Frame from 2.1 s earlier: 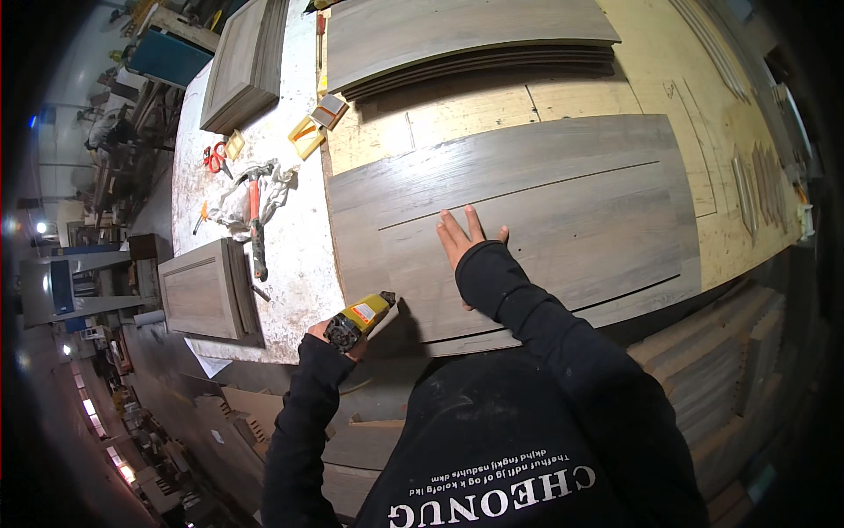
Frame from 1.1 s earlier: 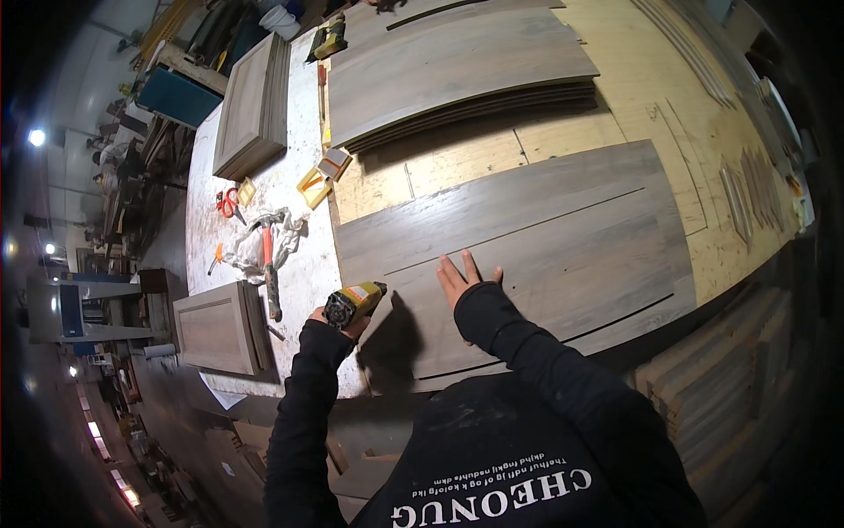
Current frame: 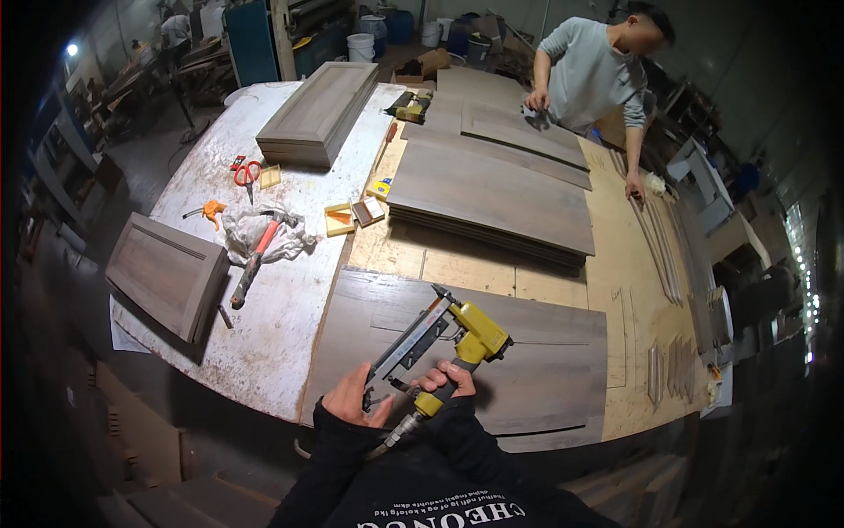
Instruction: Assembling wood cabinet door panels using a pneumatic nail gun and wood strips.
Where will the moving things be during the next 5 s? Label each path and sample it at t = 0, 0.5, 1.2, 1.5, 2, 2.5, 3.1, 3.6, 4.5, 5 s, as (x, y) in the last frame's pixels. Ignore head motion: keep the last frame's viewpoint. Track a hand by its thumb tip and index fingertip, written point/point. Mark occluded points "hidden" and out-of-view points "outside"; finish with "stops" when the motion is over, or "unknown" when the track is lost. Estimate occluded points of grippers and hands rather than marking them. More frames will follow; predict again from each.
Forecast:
yellow pneumatic nail gun: (451, 346) (424, 350) (301, 365) (339, 346) (338, 338) (344, 319) (308, 452) (402, 462) (555, 431) (557, 409)
left hand: (387, 398)/(365, 365) (300, 350)/(331, 340) (302, 392)/(303, 371) (343, 361)/(332, 350) (340, 352)/(329, 342) (345, 337)/(336, 323) (308, 475)/(305, 450) (407, 477)/(400, 462) (559, 445)/(549, 431) (561, 426)/(551, 410)
right hand: (449, 369)/(445, 372) (413, 379)/(412, 384) (405, 394)/(411, 329) (409, 389)/(408, 336) unknown

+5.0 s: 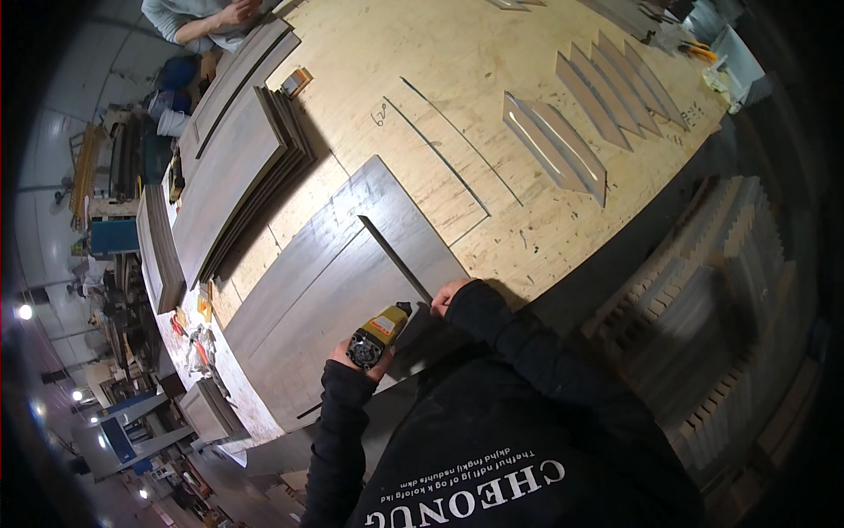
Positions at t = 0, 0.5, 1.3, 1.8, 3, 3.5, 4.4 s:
yellow pneumatic nail gun: (377, 335) (384, 337) (326, 281) (322, 266) (249, 332) (258, 328) (306, 418)
left hand: (389, 355)/(376, 338) (391, 356)/(379, 338) (349, 293)/(342, 276) (344, 274)/(337, 262) (277, 321)/(273, 322) (284, 319)/(283, 324) (363, 411)/(349, 401)
right hand: (436, 308)/(438, 308) (434, 311)/(437, 308) (437, 309)/(445, 299) (434, 311)/(440, 305) (445, 304)/(452, 299) stops

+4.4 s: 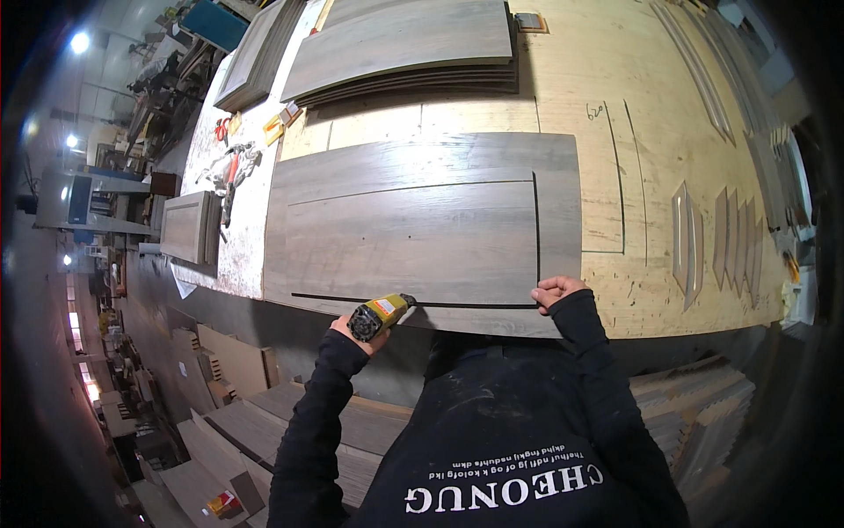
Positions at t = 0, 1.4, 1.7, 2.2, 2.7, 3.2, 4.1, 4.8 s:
yellow pneumatic nail gun: (378, 315) (313, 304) (250, 264) stops
grey wood door panel with frame: (411, 242) (411, 242) (411, 242) (432, 245) (380, 217) (391, 258) (375, 197) (382, 200)
left hand: (386, 336)/(374, 316) (326, 318)/(318, 315) (262, 277)/(250, 274) (330, 222)/(311, 221) (259, 211)/(276, 204) (246, 198)/(270, 184) (270, 166)/(267, 166) (313, 209)/(308, 205)
right hand: (535, 292)/(541, 291) (549, 293)/(554, 288) (551, 267)/(564, 257) (574, 211)/(600, 225) (583, 207)/(588, 199) (558, 268)/(569, 251) (588, 228)/(565, 222) (568, 265)/(579, 261)

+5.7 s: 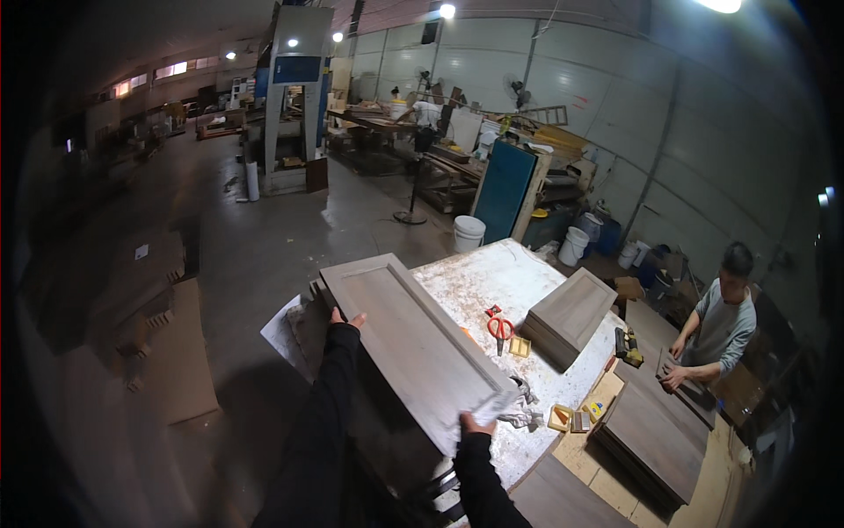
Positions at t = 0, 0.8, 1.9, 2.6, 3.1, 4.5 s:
grey wood door panel with frame: (414, 346) (406, 334) (466, 382) stops
flat grey wood panel: (655, 438) (655, 438) outside outside outside outside
left hand: (371, 320)/(343, 311) (369, 336)/(344, 319) outside/(489, 506) outside/(516, 520) outside outside
right hand: (465, 415)/(486, 414) (592, 443)/(618, 428) outside outside unknown

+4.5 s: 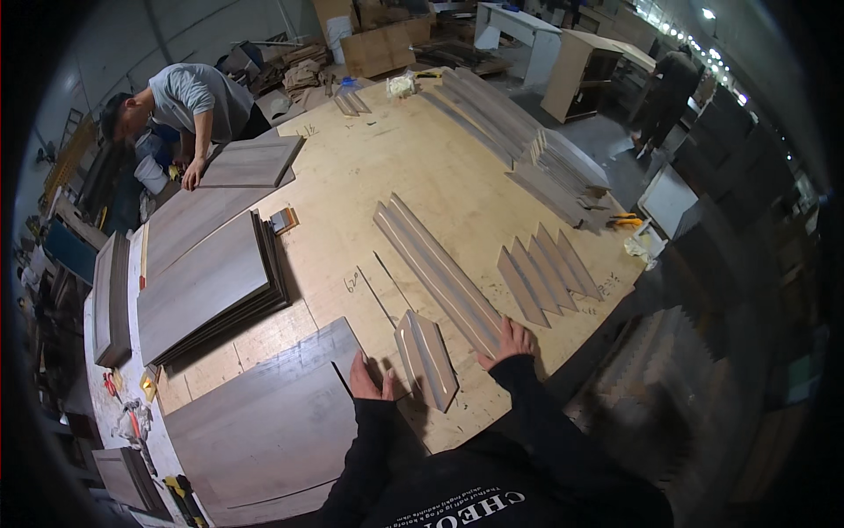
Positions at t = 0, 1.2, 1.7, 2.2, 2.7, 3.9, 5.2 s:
short mitred wood strip: (434, 359) (434, 359) (433, 350) (426, 354) (424, 361) (340, 397) (347, 408)
long mitred wood strip: (435, 280) (469, 329) (456, 318) (456, 318) (456, 318) hidden hidden
long mitred wood strip: (451, 268) (494, 317) stops
left hand: (390, 376)/(359, 355) (411, 408)/(385, 375) (420, 402)/(388, 368) (415, 400)/(393, 371) (409, 404)/(402, 388) (371, 426)/(330, 413) (357, 430)/(323, 420)
right hand: (482, 356)/(508, 316) (500, 409)/(515, 376) (452, 398)/(459, 354) (453, 393)/(466, 362) (446, 386)/(443, 376) (350, 403)/(349, 389) (405, 386)/(410, 358)

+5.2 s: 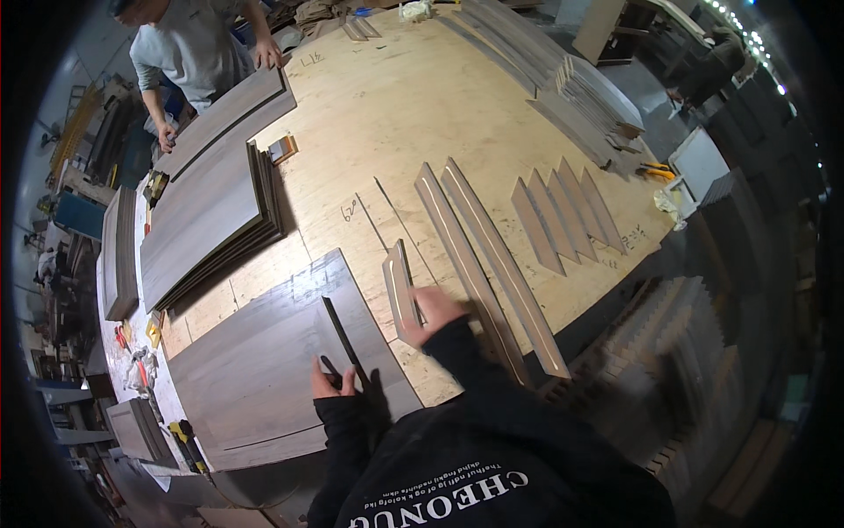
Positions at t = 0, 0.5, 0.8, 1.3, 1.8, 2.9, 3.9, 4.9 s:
long mitred wood strip: hidden (453, 301) (235, 398) (259, 443) stops
long mitred wood strip: (506, 261) (506, 261) (506, 261) (506, 261) (506, 261) (526, 250) (198, 271) (258, 346)
left hand: (353, 370)/(319, 358) (374, 356)/(359, 333) (325, 375)/(341, 365) (268, 442)/(258, 417) (290, 431)/(284, 406) (248, 431)/(235, 416) (223, 342)/(210, 304) (259, 359)/(258, 333)
right hand: (404, 327)/(413, 297) (487, 363)/(479, 333) (426, 436)/(393, 395) (403, 378)/(413, 364) (403, 378)/(410, 371) (559, 304)/(572, 301) (261, 413)/(260, 371) (370, 358)/(383, 338)

